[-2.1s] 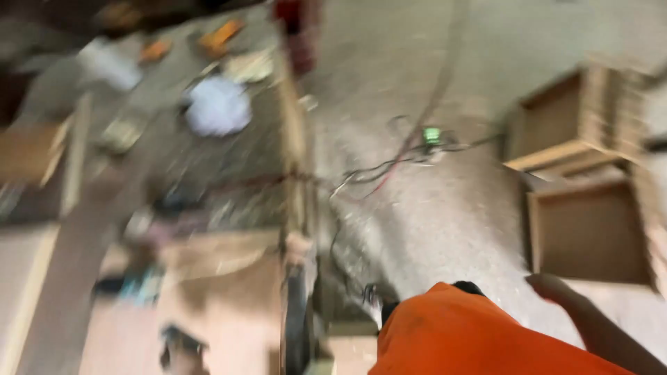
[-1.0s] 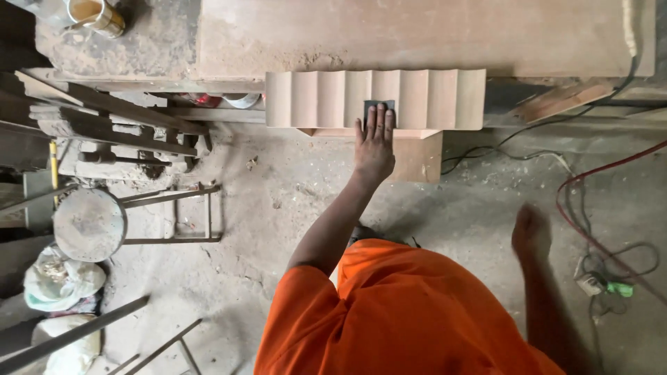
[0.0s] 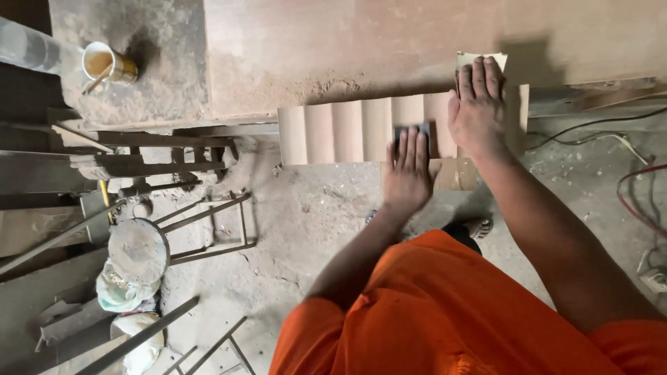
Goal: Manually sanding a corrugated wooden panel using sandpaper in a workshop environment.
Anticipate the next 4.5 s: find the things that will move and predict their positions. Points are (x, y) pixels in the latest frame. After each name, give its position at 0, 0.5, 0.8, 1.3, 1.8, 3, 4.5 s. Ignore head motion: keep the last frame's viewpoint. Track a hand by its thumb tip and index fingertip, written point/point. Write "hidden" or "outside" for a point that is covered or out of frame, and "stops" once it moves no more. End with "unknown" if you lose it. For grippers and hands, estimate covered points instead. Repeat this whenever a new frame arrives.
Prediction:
dark grey sandpaper piece: (413, 136) (404, 86) (409, 122) (418, 89) (418, 133) (372, 74) (370, 73)
cream sandpaper piece: (480, 70) (482, 69) (482, 70) (485, 68) (484, 67) (452, 100) (444, 142)
left hand: (441, 158)/(421, 126) (436, 119)/(413, 88) (438, 146)/(419, 116) (446, 124)/(425, 93) (446, 156)/(426, 125) (384, 100)/(374, 74) (386, 88)/(373, 73)
right hand: (452, 93)/(465, 65) (452, 92)/(465, 66) (453, 92)/(466, 69) (453, 95)/(466, 68) (452, 91)/(467, 64) (431, 127)/(441, 95) (424, 157)/(429, 135)

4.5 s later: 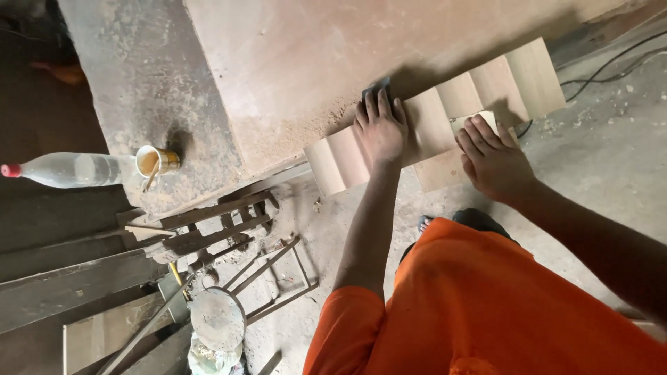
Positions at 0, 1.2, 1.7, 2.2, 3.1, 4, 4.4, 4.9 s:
cream sandpaper piece: (474, 127) (472, 130) (472, 136) (471, 128) (471, 126) (466, 113) (472, 121) (467, 99)
right hand: (458, 149)/(456, 127) (454, 153)/(452, 128) (454, 155)/(453, 130) (452, 152)/(453, 125) (451, 148)/(452, 123) (449, 131)/(446, 108) (453, 139)/(451, 117) (449, 125)/(450, 99)

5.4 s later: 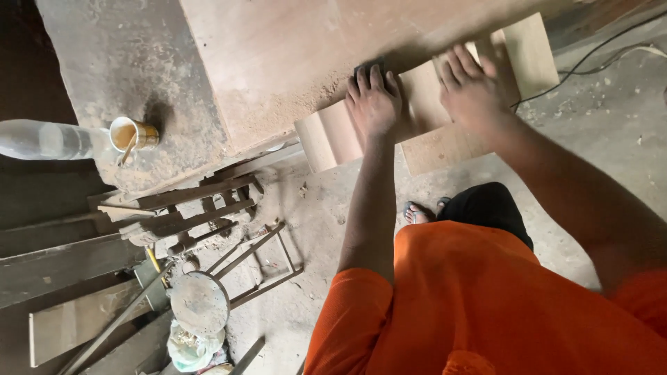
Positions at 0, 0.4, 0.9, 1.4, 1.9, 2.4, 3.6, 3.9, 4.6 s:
cream sandpaper piece: (457, 59) (473, 82) (466, 72) (453, 54) (450, 48) (455, 66) (454, 60) (467, 106) (471, 106)
right hand: (442, 88)/(442, 62) (453, 121)/(453, 99) (443, 102)/(443, 72) (437, 87)/(439, 59) (436, 87)/(438, 56) (439, 104)/(443, 72) (443, 89)/(440, 66) (452, 125)/(450, 102) (454, 128)/(454, 103)

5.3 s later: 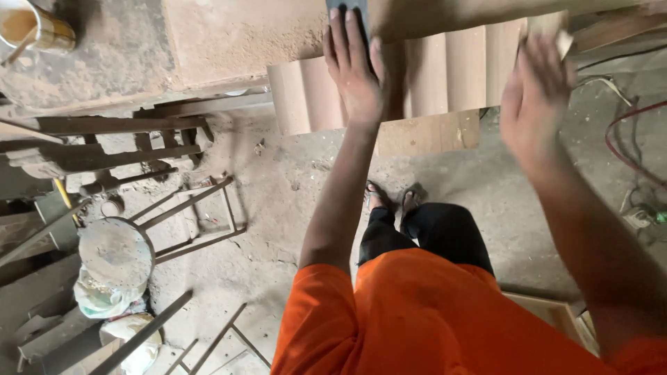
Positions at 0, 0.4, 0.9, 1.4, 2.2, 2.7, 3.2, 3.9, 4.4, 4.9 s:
dark grey sandpaper piece: (347, 16) (452, 54) (445, 152) (449, 78) (455, 102) (443, 44) (441, 33) (450, 33) (397, 83) (390, 10)
cream sandpaper piece: (549, 47) outside outside outside outside hidden hidden outside outside (478, 32)
left hand: (379, 44)/(355, 17) (474, 79)/(459, 49) (454, 172)/(441, 149) (472, 94)/(458, 67) (468, 127)/(459, 102) (473, 81)/(448, 55) (461, 73)/(450, 46) (468, 70)/(464, 38) (420, 124)/(412, 97) (399, 38)/(389, 14)
right hand: (513, 75)/(511, 42) (502, 4)/outside (501, 5)/outside (501, 5)/outside (506, 2)/outside (497, 11)/(507, 19) (501, 2)/outside outside (501, 6)/outside (448, 66)/(457, 37)

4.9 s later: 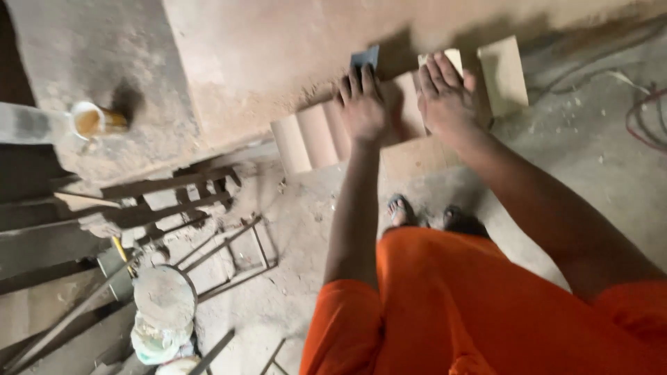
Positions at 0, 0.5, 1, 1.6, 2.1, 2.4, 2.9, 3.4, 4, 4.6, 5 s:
cream sandpaper piece: (441, 66) (448, 78) (456, 116) (446, 59) (442, 52) (449, 52) (452, 56) (455, 99) (453, 84) (448, 65) (448, 54)
right hand: (422, 97)/(425, 72) (429, 104)/(430, 85) (437, 124)/(437, 106) (426, 105)/(433, 80) (424, 91)/(425, 64) (436, 93)/(435, 67) (436, 99)/(438, 75) (440, 120)/(437, 95) (429, 106)/(431, 82) (428, 102)/(433, 79) (429, 96)/(432, 74)

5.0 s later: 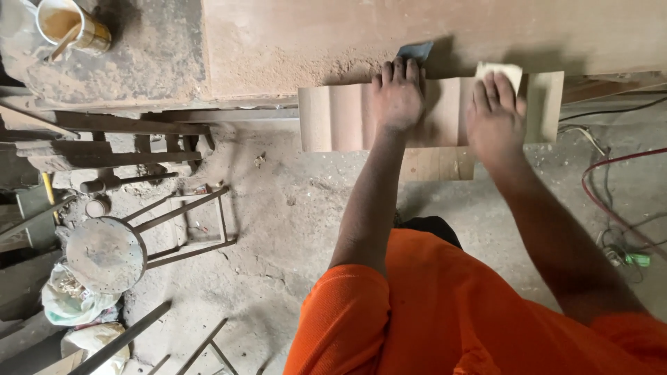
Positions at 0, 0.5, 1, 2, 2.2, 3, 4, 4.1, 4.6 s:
cream sandpaper piece: (498, 79) (495, 115) (492, 140) (496, 110) (497, 86) (495, 105) (498, 137) (503, 108) (503, 83)
right hand: (467, 115)/(475, 94) (468, 136)/(477, 116) (468, 149)/(475, 129) (470, 124)/(476, 105) (470, 125)/(480, 101) (467, 132)/(478, 109) (476, 145)/(484, 123) (476, 126)/(485, 101) (479, 114)/(485, 89)

